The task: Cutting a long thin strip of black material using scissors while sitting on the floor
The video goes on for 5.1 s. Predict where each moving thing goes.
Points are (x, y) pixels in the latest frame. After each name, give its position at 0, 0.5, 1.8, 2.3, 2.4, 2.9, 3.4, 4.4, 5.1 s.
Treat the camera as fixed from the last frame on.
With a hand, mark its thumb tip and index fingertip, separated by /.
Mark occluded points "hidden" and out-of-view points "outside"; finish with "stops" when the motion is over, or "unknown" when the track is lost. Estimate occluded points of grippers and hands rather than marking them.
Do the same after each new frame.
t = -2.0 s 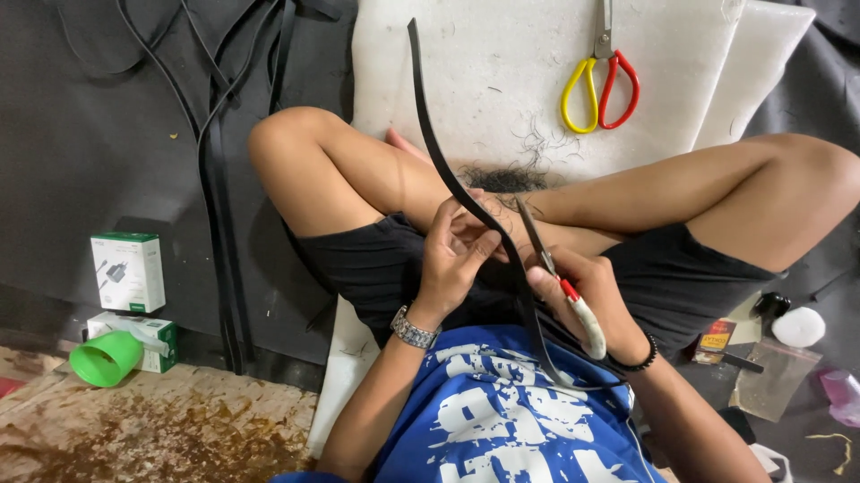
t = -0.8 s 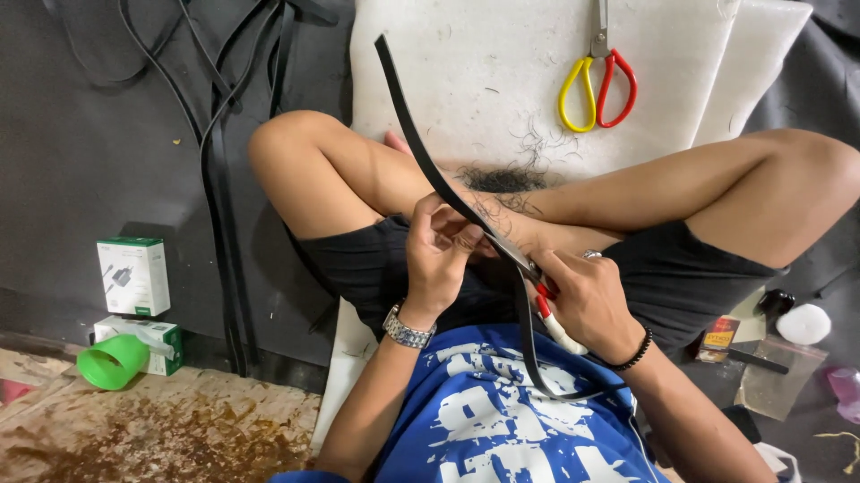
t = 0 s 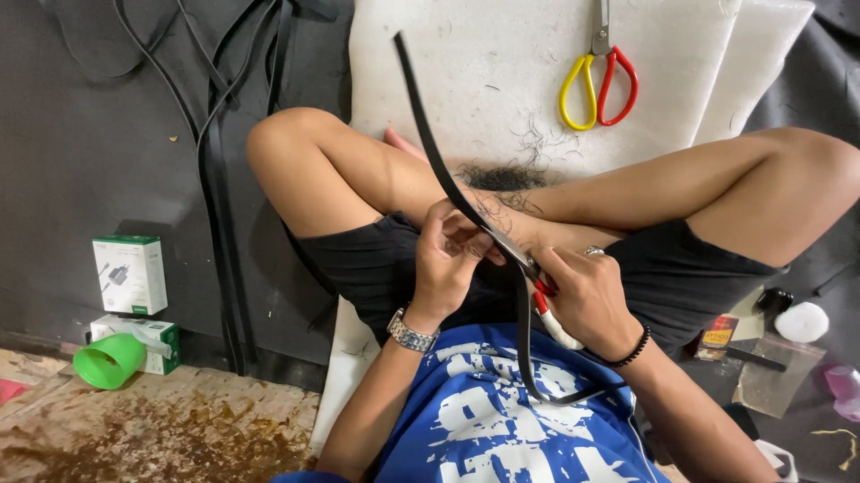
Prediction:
long thin black strip: (509, 259) (514, 264) (519, 285) (520, 292) (520, 294) (522, 303) (526, 304) (514, 333) (517, 338)
scissors with red and white wrapped handles: (537, 282) (537, 279) (537, 278) (538, 279) (536, 276) (538, 274) (563, 271) (533, 271) (536, 270)
left hand: (491, 233)/(470, 197) (495, 241)/(477, 204) (470, 214)/(454, 193) (477, 222)/(461, 194) (488, 227)/(472, 199) (503, 242)/(491, 212) (508, 248)/(497, 216) (482, 217)/(471, 208) (497, 233)/(489, 218)
right hand: (524, 279)/(545, 278) (530, 274)/(543, 270) (518, 273)/(528, 258) (532, 271)/(540, 266) (531, 273)/(538, 262) (535, 269)/(539, 258) (531, 256)/(530, 259) (519, 267)/(534, 259) (532, 265)/(539, 254)

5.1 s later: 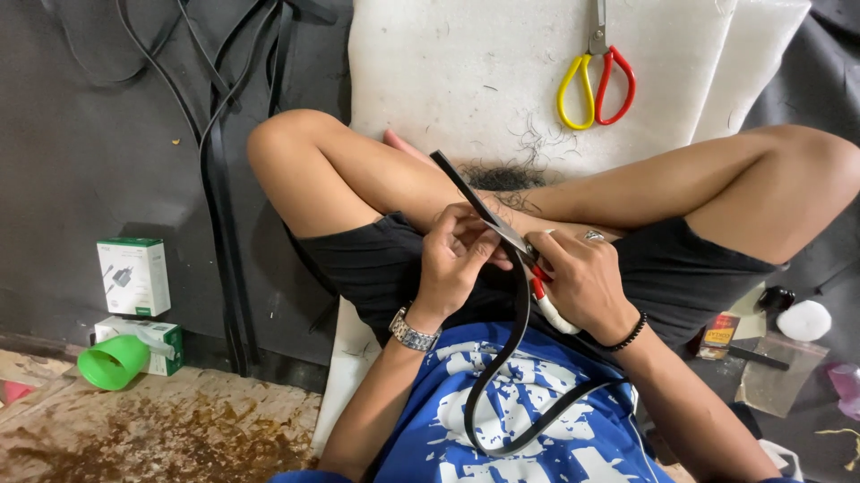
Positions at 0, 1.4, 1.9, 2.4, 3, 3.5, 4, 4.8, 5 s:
long thin black strip: (516, 337) (506, 342) (508, 353) (508, 356) (510, 359) (514, 360) (501, 350) (501, 342) (500, 339)
scissors with red and white wrapped handles: (535, 268) (543, 271) (532, 269) (535, 270) (538, 269) (542, 266) (579, 226) (594, 209) (594, 209)
left hand: (496, 232)/(487, 217) (451, 197)/(453, 189) (473, 211)/(476, 207) (478, 220)/(482, 217) (490, 229)/(493, 227) (493, 235)/(498, 234) (476, 225)/(481, 220) (486, 215)/(480, 189) (469, 203)/(468, 179)
right hand: (531, 263)/(538, 253) (510, 259)/(524, 280) (523, 267)/(531, 253) (526, 268)/(532, 253) (528, 266)/(537, 256) (527, 267)/(532, 247) (576, 232)/(594, 212) (514, 244)/(498, 242) (510, 251)/(497, 245)

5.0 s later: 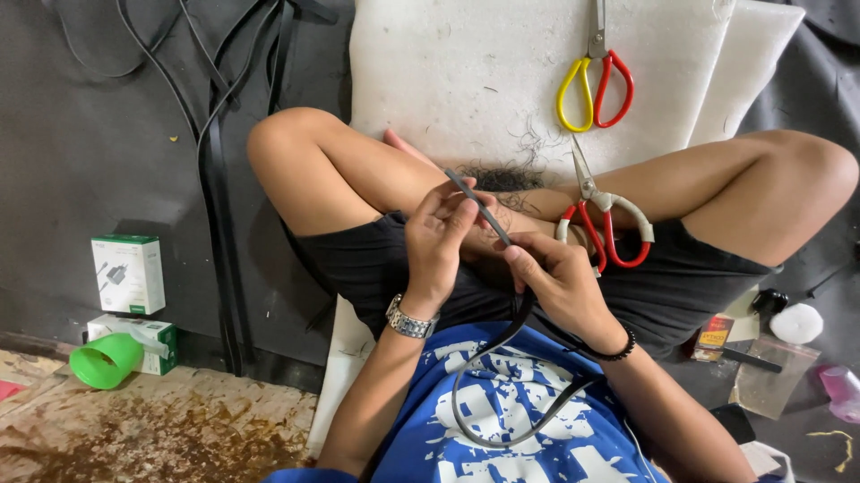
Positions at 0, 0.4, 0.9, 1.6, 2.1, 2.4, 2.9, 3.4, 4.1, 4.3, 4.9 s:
long thin black strip: (500, 339) (500, 343) (493, 334) (469, 191) (460, 172) (459, 163) stops
scissors with red and white wrapped handles: (595, 211) (595, 211) (595, 211) (590, 203) (555, 282) (545, 285) stops
left hand: (471, 203)/(469, 180) (467, 203)/(467, 181) (421, 215)/(475, 211) (455, 230)/(421, 200) (470, 234)/(429, 199) (482, 242)/(437, 202) (479, 245)/(432, 207) (482, 242)/(429, 202) (480, 245)/(424, 200) (479, 243)/(423, 198) (486, 251)/(434, 198)
right hand: (511, 252)/(498, 246) (511, 255)/(495, 255) (532, 232)/(508, 238) (578, 228)/(603, 192) (527, 299)/(536, 256) (519, 294)/(526, 260) (517, 300)/(521, 263) (521, 294)/(523, 267) stops

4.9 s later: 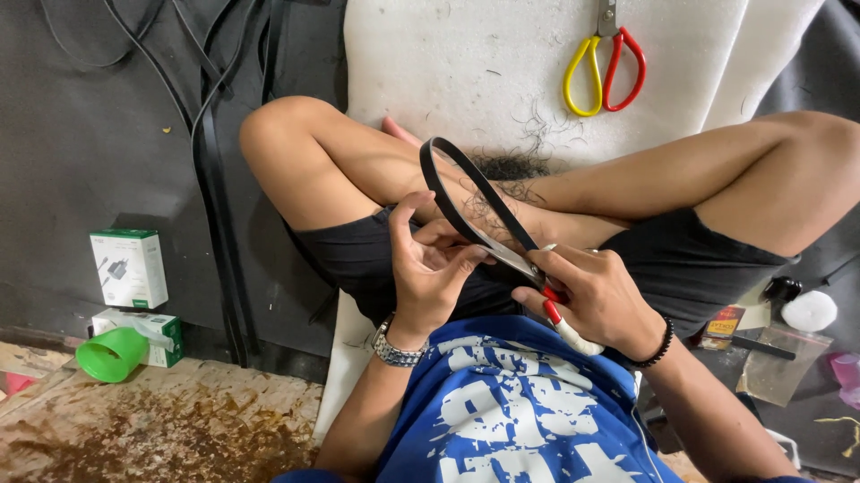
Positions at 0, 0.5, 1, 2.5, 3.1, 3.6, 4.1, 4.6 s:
long thin black strip: (457, 154) (458, 155) (458, 153) (440, 156) (445, 152) (447, 158) (431, 167) (432, 171)
left hand: (485, 248)/(429, 194) (487, 250)/(427, 184) (492, 255)/(471, 215) (481, 249)/(457, 221) (490, 256)/(467, 228) (490, 252)/(475, 224) (459, 231)/(450, 215) (471, 237)/(457, 223)
right hand: (520, 290)/(523, 264) (522, 287)/(528, 269) (513, 270)/(522, 269) (519, 285)/(522, 273) (520, 285)/(524, 275) (514, 280)/(521, 283) (517, 301)/(519, 276) (523, 294)/(527, 283)

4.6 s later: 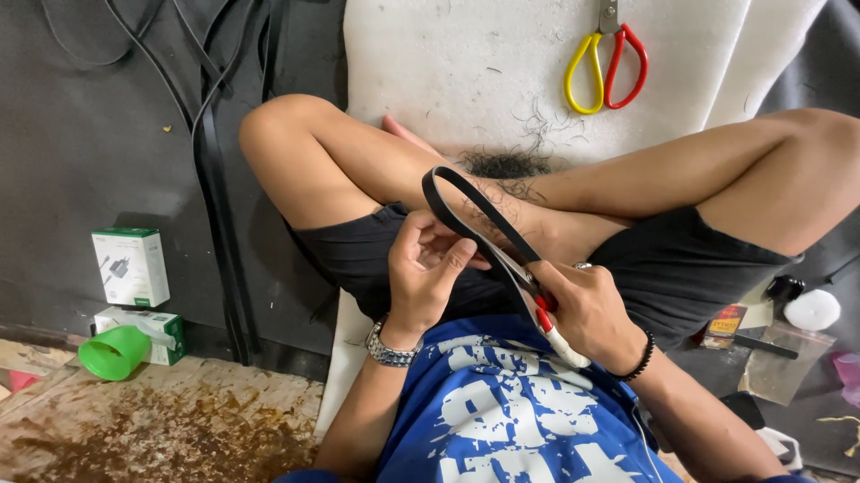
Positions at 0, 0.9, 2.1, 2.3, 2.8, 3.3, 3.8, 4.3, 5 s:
long thin black strip: (433, 173) (449, 173) (435, 180) (452, 186) (451, 191) (455, 197) (458, 194) (453, 193) (431, 205)
scissors with red and white wrapped handles: (537, 298) (534, 294) (545, 307) (533, 297) (532, 296) (539, 291) (559, 299) (553, 307) (533, 302)
left hand: (471, 239)/(457, 224) (484, 254)/(468, 234) (456, 230)/(448, 212) (474, 240)/(463, 223) (474, 246)/(465, 231) (482, 252)/(472, 237) (468, 223)/(465, 207) (459, 217)/(459, 198) (457, 235)/(441, 218)
right hand: (523, 296)/(528, 285) (517, 288)/(526, 280) (523, 307)/(528, 291) (517, 295)/(520, 281) (515, 290)/(522, 281) (517, 289)/(532, 286) (525, 295)/(538, 303) (523, 300)/(533, 301) (513, 302)/(511, 279)

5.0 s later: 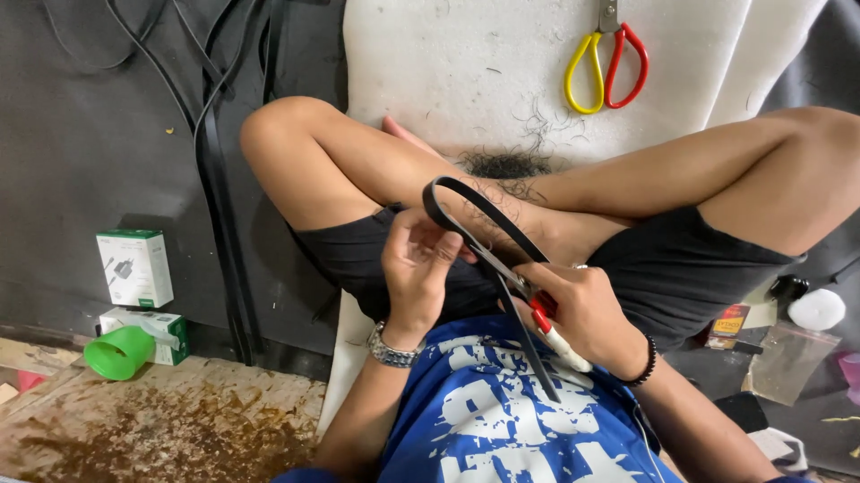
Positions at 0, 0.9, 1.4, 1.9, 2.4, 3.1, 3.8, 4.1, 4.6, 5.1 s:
long thin black strip: (431, 204) (437, 211) (444, 214) (452, 207) (450, 211) (440, 216) (447, 224) (449, 229) (451, 230) (450, 222)
scissors with red and white wrapped handles: (533, 301) (529, 295) (525, 290) (557, 291) (561, 309) (535, 301) (527, 299) (526, 298) (551, 292) (550, 315)
left hand: (458, 234)/(442, 216) (458, 240)/(447, 221) (467, 243)/(456, 224) (454, 217)/(453, 198) (445, 218)/(450, 200) (460, 239)/(446, 217) (465, 251)/(456, 231) (469, 254)/(460, 234) (468, 251)/(458, 230) (440, 216)/(444, 202)
right hand: (514, 300)/(512, 277) (513, 288)/(522, 281) (509, 286)/(520, 279) (527, 284)/(533, 282) (546, 311)/(536, 297) (518, 300)/(519, 285) (510, 292)/(517, 283) (509, 292)/(520, 287) (520, 290)/(527, 295) (524, 314)/(524, 308)

